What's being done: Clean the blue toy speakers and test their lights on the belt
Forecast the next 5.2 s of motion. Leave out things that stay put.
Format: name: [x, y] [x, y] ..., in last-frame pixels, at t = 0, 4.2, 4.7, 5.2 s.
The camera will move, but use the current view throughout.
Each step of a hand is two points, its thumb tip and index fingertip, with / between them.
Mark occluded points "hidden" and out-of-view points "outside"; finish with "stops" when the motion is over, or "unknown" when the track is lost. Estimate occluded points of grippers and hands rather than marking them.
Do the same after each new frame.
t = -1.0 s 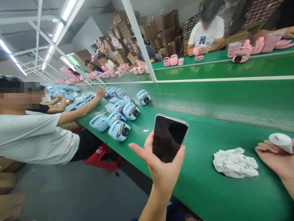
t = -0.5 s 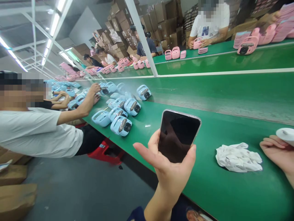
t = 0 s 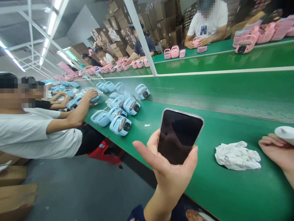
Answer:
white glue tube: [286, 134] outside outside outside
right hand: [293, 138]/outside outside outside outside/[286, 132]

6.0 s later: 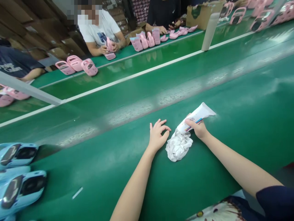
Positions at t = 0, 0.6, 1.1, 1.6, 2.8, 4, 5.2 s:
white glue tube: [196, 118] [194, 118] [193, 120] [193, 120] [194, 119] [201, 113] [200, 112]
left hand: [167, 131]/[170, 132] [171, 133]/[174, 133] [173, 135]/[173, 134] [172, 135]/[172, 135] [172, 134]/[171, 136] [171, 134]/[171, 135] [169, 129]/[169, 131]
right hand: [185, 121]/[186, 123] [183, 121]/[184, 123] [184, 122]/[183, 123] [184, 122]/[182, 123] [185, 120]/[183, 122] [201, 105]/[193, 108] [203, 105]/[197, 107]

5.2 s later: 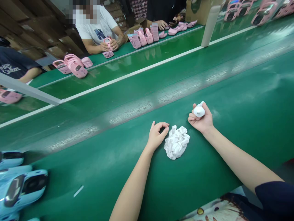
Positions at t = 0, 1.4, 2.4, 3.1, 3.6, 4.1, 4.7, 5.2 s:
left hand: [168, 128]/[168, 130] [168, 129]/[169, 131] [168, 129]/[169, 131] [168, 129]/[169, 131] [168, 129]/[169, 131] [167, 128]/[167, 129] [142, 122]/[146, 120] [138, 122]/[145, 120]

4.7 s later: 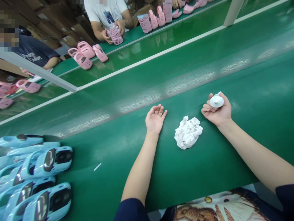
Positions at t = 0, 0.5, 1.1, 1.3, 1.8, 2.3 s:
left hand: [153, 109]/[156, 108] [149, 109]/[156, 107] [149, 111]/[155, 102] stops

